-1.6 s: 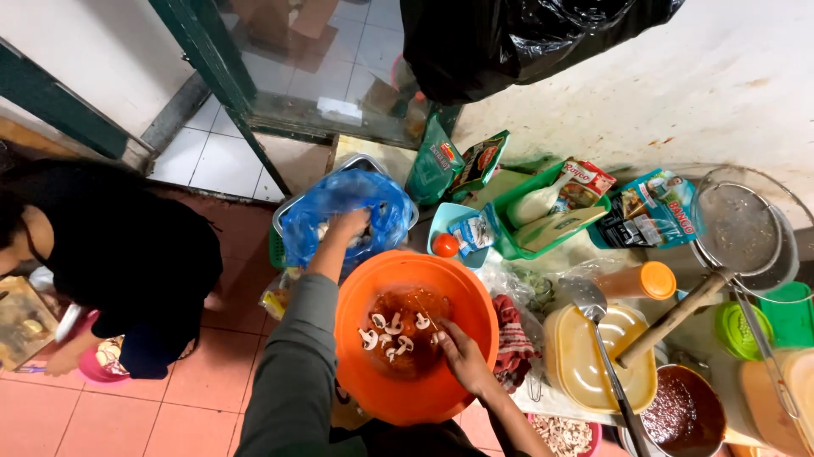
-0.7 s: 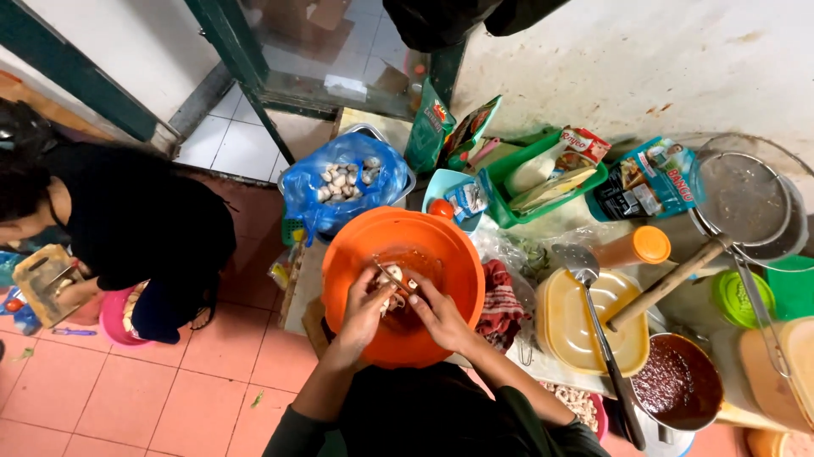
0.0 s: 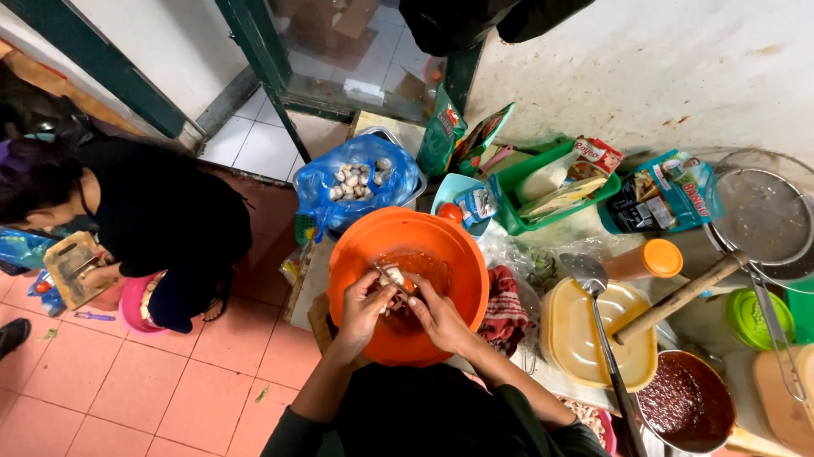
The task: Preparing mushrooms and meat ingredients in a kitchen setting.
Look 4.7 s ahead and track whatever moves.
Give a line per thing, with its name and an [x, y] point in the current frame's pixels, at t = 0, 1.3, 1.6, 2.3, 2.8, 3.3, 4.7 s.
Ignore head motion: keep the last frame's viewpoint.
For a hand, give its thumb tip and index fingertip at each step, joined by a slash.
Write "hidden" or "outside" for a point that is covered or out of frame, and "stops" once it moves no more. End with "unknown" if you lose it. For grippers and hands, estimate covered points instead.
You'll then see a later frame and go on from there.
small paring knife: [392, 281] [394, 275] [410, 259] [395, 270] [397, 275] stops
handful of white mushrooms: [390, 281] [396, 283] [398, 282] [405, 287] [404, 282] stops
left hand: [397, 287]/[391, 269] [400, 280]/[398, 264] [397, 276]/[396, 261] [408, 277]/[405, 265] [401, 280]/[398, 263] [413, 288]/[412, 273] [407, 287]/[405, 268]
right hand: [410, 299]/[400, 271] [412, 289]/[400, 273] [426, 279]/[415, 267] [417, 289]/[406, 273] [420, 297]/[410, 274] [415, 292]/[402, 268] [418, 290]/[406, 271]

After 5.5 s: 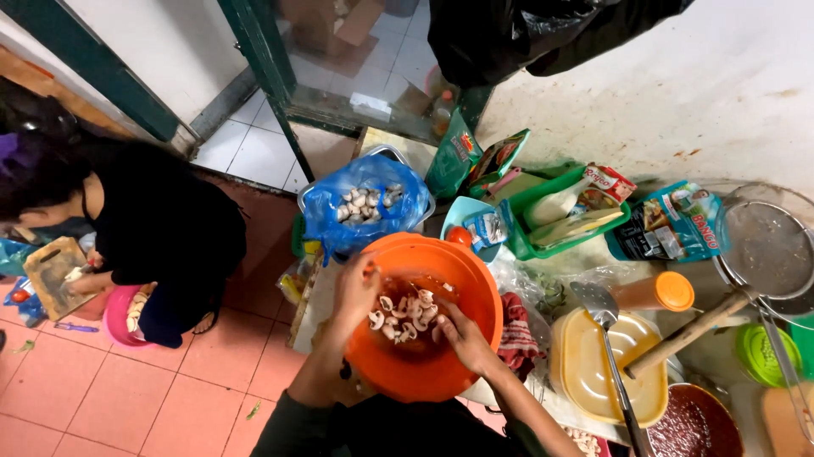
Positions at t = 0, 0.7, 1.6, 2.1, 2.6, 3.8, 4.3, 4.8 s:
small paring knife: [426, 298] [432, 292] [417, 299] [426, 321] [409, 322] [425, 310] [411, 316] [421, 321]
handful of white mushrooms: hidden hidden [404, 297] [425, 325] [413, 319] [416, 318] [419, 322] [419, 324]
left hand: [381, 271]/[381, 252] [391, 223]/[381, 210] [411, 305]/[402, 283] [430, 337]/[427, 317] [416, 328]/[412, 308] [421, 335]/[408, 307] [422, 332]/[418, 309] [420, 335]/[417, 318]
right hand: [440, 320]/[433, 301] [444, 312]/[443, 298] [437, 322]/[425, 294] [442, 338]/[432, 312] [430, 346]/[418, 318] [439, 328]/[429, 308] [433, 344]/[422, 317] [435, 335]/[427, 318]

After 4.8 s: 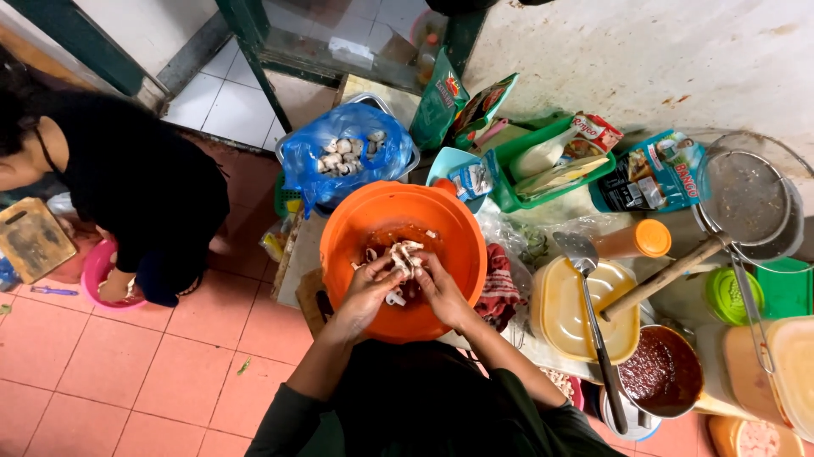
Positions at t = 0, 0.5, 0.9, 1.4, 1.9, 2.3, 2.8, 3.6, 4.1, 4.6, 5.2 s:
small paring knife: [402, 258] [394, 263] [394, 267] [416, 251] [424, 233] [426, 237] [424, 236] [400, 247] [409, 255] stops
left hand: [402, 273]/[399, 258] [406, 275]/[404, 258] [397, 267]/[394, 250] [392, 250]/[386, 223] [375, 150]/[373, 143] [377, 173]/[366, 160] [357, 163]/[358, 151] [404, 257]/[398, 235] [408, 263]/[401, 241] [410, 266]/[407, 251] [414, 266]/[413, 250]
right hand: [417, 271]/[408, 255] [412, 280]/[402, 264] [414, 280]/[402, 259] [422, 268]/[423, 245] [431, 256]/[432, 236] [433, 256]/[433, 238] [434, 254]/[431, 239] [417, 265]/[407, 237] [428, 277]/[417, 248] [431, 267]/[418, 252] [428, 268]/[417, 252]

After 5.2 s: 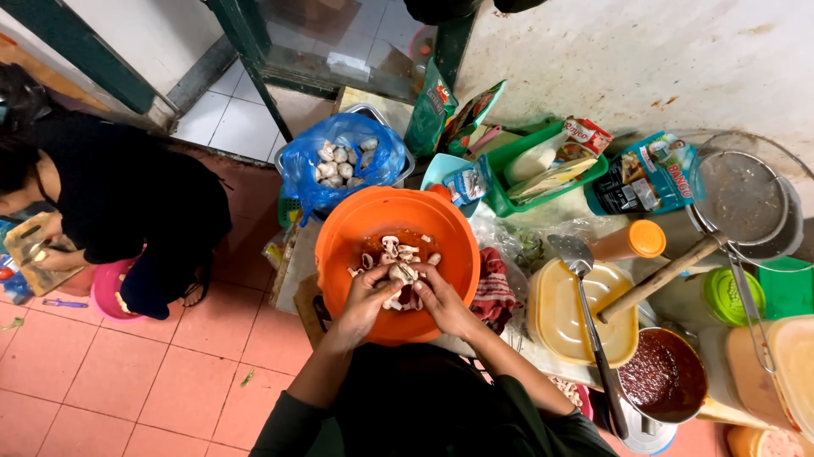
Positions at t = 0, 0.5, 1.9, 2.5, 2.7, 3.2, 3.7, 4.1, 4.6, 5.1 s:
left hand: [404, 280]/[403, 265] [402, 278]/[401, 263] [390, 277]/[386, 254] [393, 281]/[391, 262] [398, 281]/[390, 258] [400, 290]/[393, 261] [398, 283]/[387, 255] [390, 272]/[380, 245] [393, 273]/[383, 247] [398, 278]/[383, 243]

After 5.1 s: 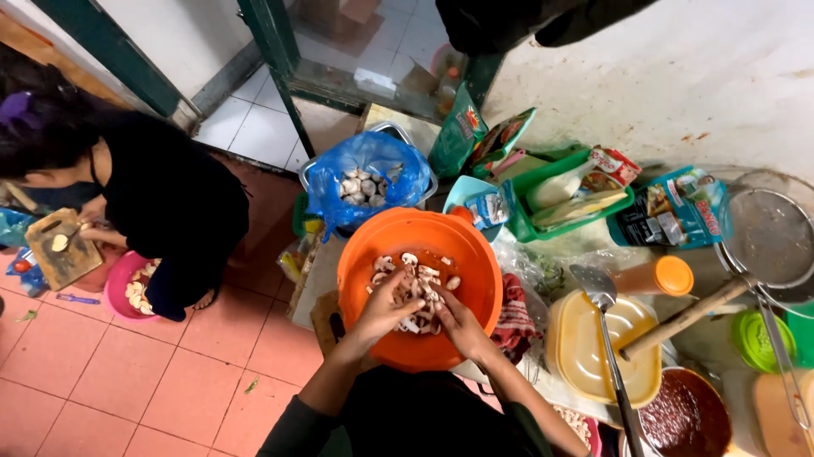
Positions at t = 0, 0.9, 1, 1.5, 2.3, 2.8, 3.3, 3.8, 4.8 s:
handful of white mushrooms: hidden hidden hidden hidden [363, 221] [415, 294] [422, 294] [417, 298] [405, 298]
left hand: [423, 303]/[409, 266] [348, 235]/[364, 223] [355, 234]/[369, 220] [385, 201]/[386, 188] [365, 211]/[368, 206] [419, 294]/[406, 265] [432, 307]/[427, 282] [420, 305]/[420, 289] [416, 298]/[415, 286]

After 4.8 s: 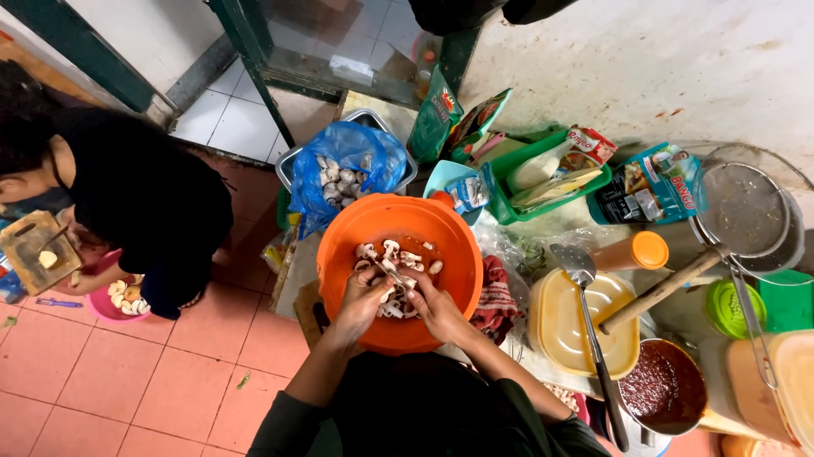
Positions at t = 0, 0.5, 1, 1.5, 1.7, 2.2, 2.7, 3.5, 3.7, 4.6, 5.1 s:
small paring knife: [394, 273] [421, 266] [404, 282] [403, 282] [401, 284] [407, 284] [408, 278] [414, 277] [408, 272] [389, 277] [402, 279]
handful of white mushrooms: [388, 279] [382, 274] [396, 277] [402, 278] [402, 281] [403, 279] [403, 272] hidden hidden hidden hidden
left hand: [399, 278]/[398, 267] [388, 270]/[386, 256] [404, 289]/[398, 261] [405, 286]/[398, 261] [407, 291]/[402, 266] [405, 293]/[400, 266] [403, 288]/[395, 261] [359, 222]/[362, 206] [350, 188]/[352, 184] [386, 292]/[393, 271] [386, 277]/[392, 264]
right hand: [409, 294]/[398, 270] [435, 286]/[431, 255] [419, 299]/[406, 271] [417, 300]/[408, 273] [413, 301]/[404, 276] [419, 300]/[414, 270] [414, 293]/[408, 274] [417, 287]/[420, 272] [409, 288]/[410, 271] [395, 299]/[398, 267] [397, 299]/[406, 269]

